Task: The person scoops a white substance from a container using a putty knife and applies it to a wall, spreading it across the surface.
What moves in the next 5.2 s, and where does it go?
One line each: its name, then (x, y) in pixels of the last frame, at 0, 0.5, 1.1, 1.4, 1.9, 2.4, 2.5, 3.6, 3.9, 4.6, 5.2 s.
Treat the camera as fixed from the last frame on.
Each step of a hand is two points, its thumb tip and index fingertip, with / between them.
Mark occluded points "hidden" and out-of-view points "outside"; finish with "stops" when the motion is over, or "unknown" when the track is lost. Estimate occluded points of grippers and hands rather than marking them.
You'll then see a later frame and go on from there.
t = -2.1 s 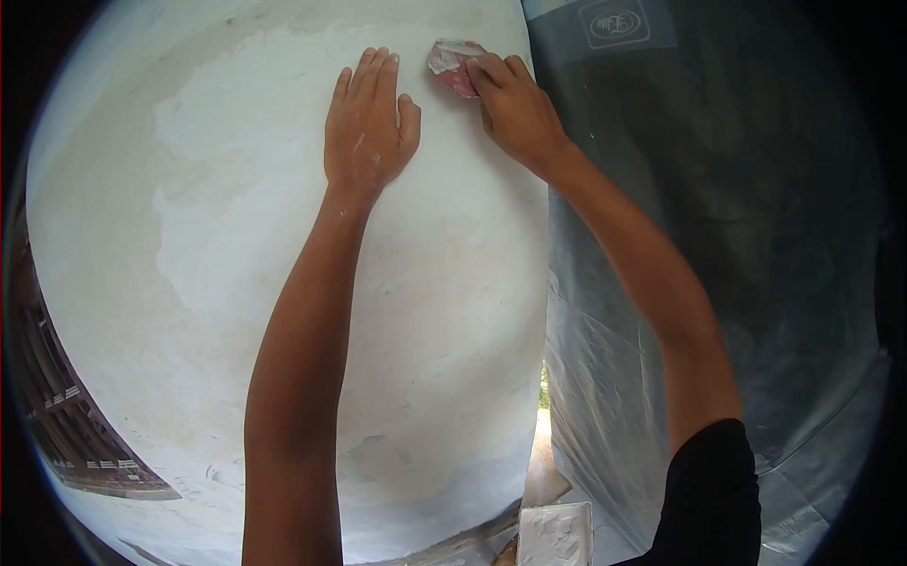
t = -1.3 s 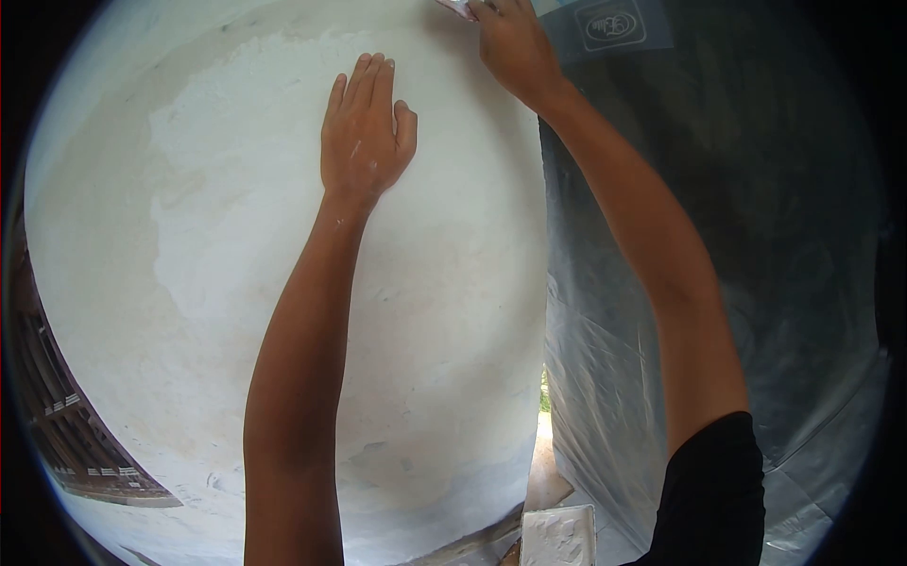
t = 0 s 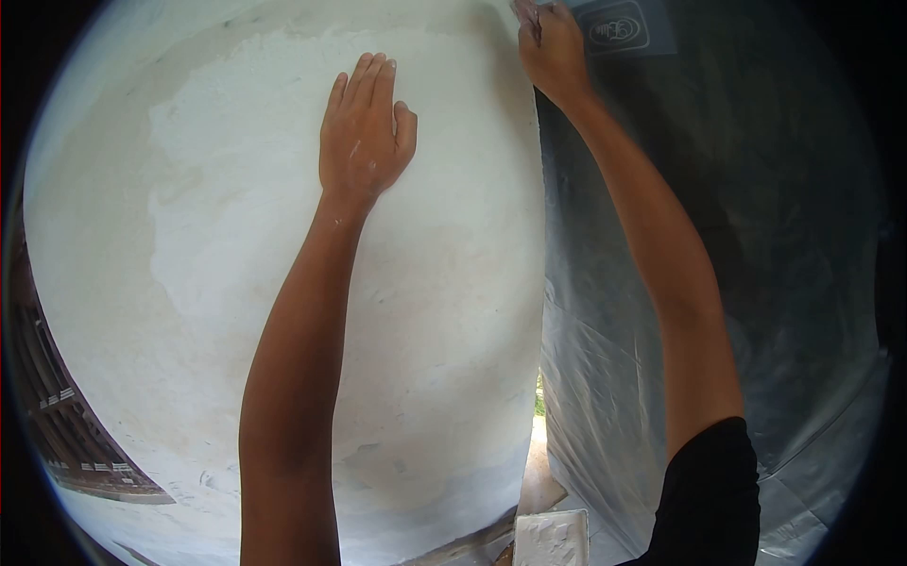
red plastic putty scraper: (526, 17) (478, 58) (506, 3) (473, 3) (463, 15) (472, 15) (448, 24) (464, 32) (492, 30) (512, 19) (495, 32)
left hand: (391, 102)/(390, 61) (394, 101)/(393, 59) (389, 102)/(390, 60) (390, 103)/(391, 59) (390, 102)/(391, 60) (390, 102)/(391, 60) (391, 102)/(392, 60) (387, 103)/(394, 59) (388, 104)/(396, 59) (398, 107)/(398, 64) (414, 99)/(412, 56)
right hand: (525, 28)/(523, 20) (498, 78)/(495, 65) (509, 5)/(509, 15) (489, 17)/(485, 10) (477, 40)/(470, 23) (473, 26)/(466, 8) (472, 34)/(467, 20) (489, 48)/(482, 29) (501, 53)/(497, 26) (518, 38)/(516, 35) (513, 56)/(501, 31)

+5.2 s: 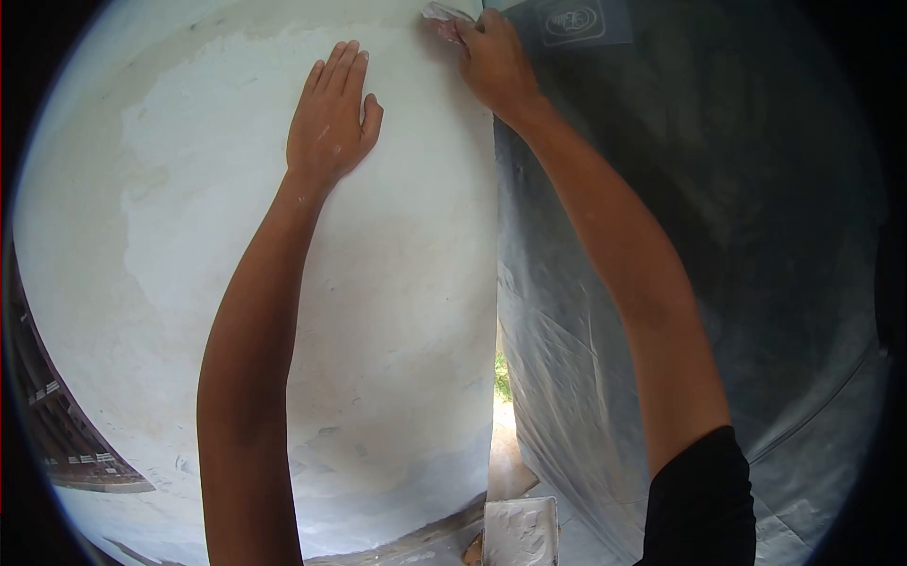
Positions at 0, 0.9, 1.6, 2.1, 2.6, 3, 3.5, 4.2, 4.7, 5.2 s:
red plastic putty scraper: (451, 24) (467, 9) (448, 59) (483, 28) (438, 7) (450, 14) (429, 35) outside (455, 17) (437, 22)
right hand: (467, 48)/(456, 23) (471, 15)/outside (469, 82)/(463, 68) (498, 46)/(491, 39) (463, 24)/(454, 14) (466, 46)/(458, 22) (455, 66)/(442, 43) (462, 10)/outside (465, 38)/(450, 15) (458, 61)/(444, 30)

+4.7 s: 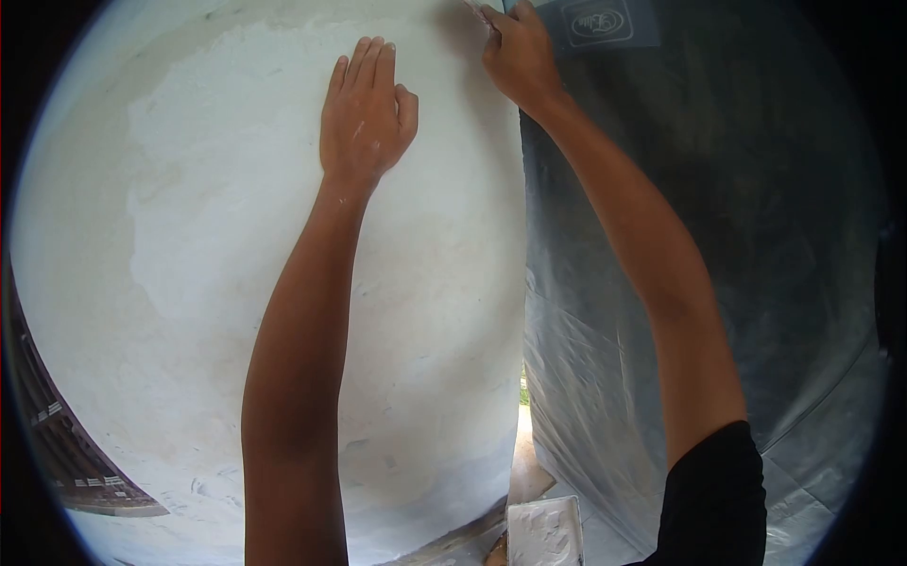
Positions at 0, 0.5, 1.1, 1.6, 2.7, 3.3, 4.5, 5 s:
red plastic putty scraper: (483, 16) (468, 20) (484, 14) (558, 156) (624, 497) (578, 543) outside outside
left hand: (393, 83)/(388, 43) (394, 82)/(389, 44) (394, 83)/(391, 45) (387, 89)/(384, 52) (553, 502)/(556, 467) (509, 527)/(521, 504) (503, 559)/(504, 554) (506, 560)/(508, 555)
right hand: (494, 38)/(478, 14) (489, 59)/(475, 28) (483, 20)/(471, 0) (557, 177)/(548, 171) (624, 506)/(618, 507) (580, 549)/(582, 543) outside outside

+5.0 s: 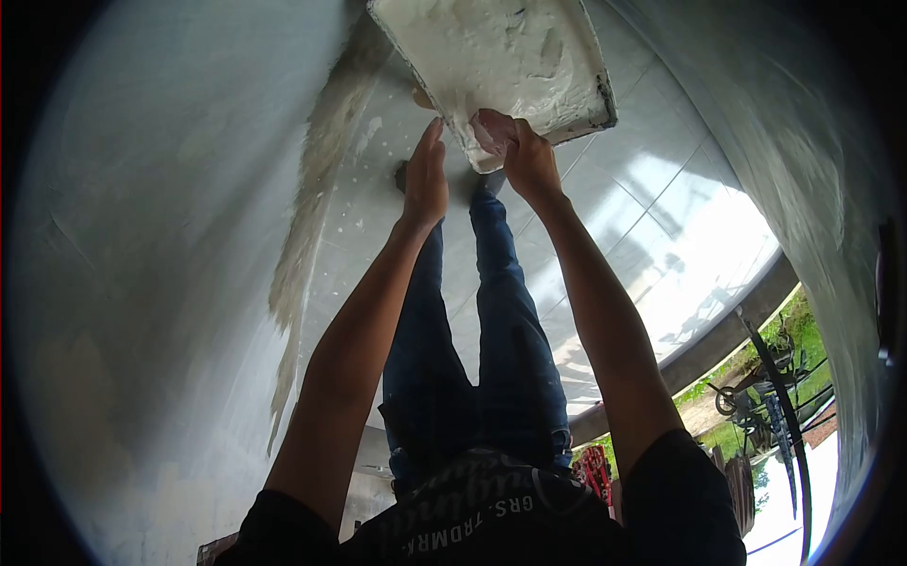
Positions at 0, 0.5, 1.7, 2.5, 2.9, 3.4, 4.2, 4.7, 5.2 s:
red plastic putty scraper: (493, 132) (491, 129) (640, 194) outside hidden hidden hidden hidden hidden
left hand: (435, 142)/(436, 119) (434, 143)/(428, 121) (230, 450)/(156, 257) unknown
right hand: (512, 141)/(511, 125) (507, 136)/(508, 121) (658, 249)/(638, 160) outside unknown

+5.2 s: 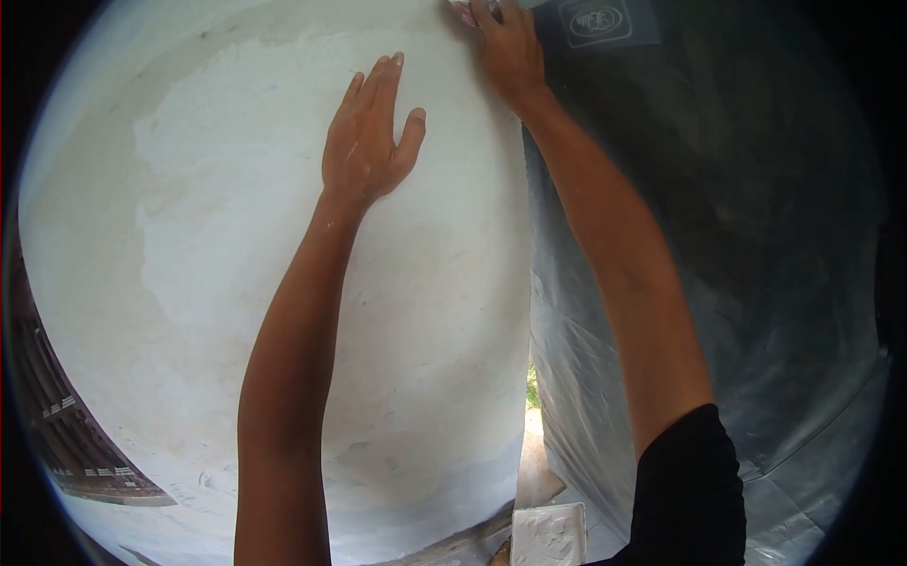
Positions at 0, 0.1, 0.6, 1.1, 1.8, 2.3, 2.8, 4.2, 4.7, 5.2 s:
red plastic putty scraper: (466, 11) (463, 12) (472, 42) (469, 8) (444, 8) (459, 7) (480, 30) (468, 23) (518, 58) (505, 34)
right hand: (479, 28)/(475, 6) (479, 26)/(476, 6) (493, 68)/(481, 48) (479, 16)/(478, 7) (465, 18)/(467, 11) (472, 18)/(470, 7) (490, 58)/(485, 34) (486, 30)/(487, 18) (516, 82)/(512, 82) (517, 53)/(511, 42)

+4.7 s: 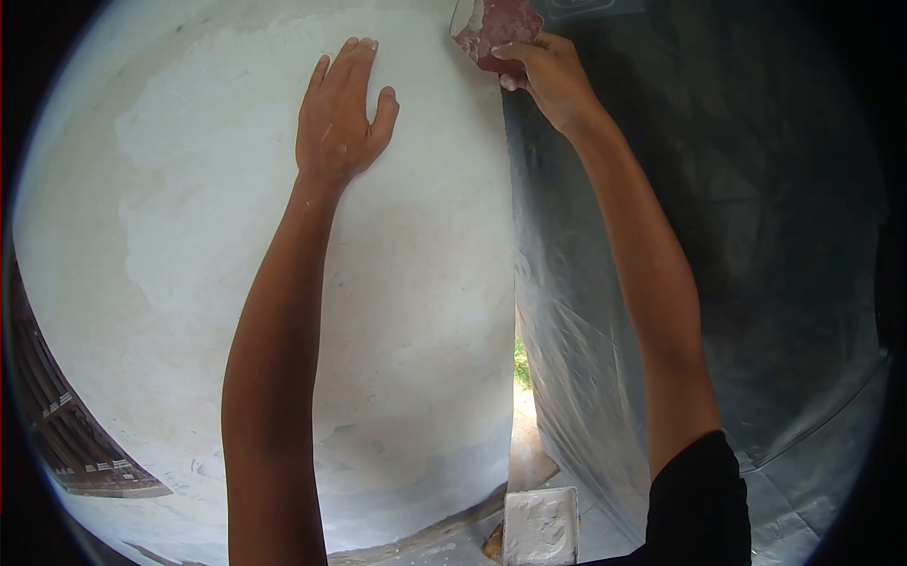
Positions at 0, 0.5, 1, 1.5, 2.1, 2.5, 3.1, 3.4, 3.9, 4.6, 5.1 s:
red plastic putty scraper: (495, 31) (483, 8) (463, 67) (469, 66) (474, 77) (454, 32) outside (442, 15) (454, 23) (450, 1) (518, 10)
right hand: (492, 55)/(489, 56) (495, 27)/(490, 16) (491, 83)/(478, 68) (497, 85)/(485, 73) (503, 96)/(496, 82) (480, 52)/(477, 42) outside (469, 33)/(457, 20) (482, 36)/(472, 27) (464, 16)/(466, 13) (515, 30)/(505, 25)

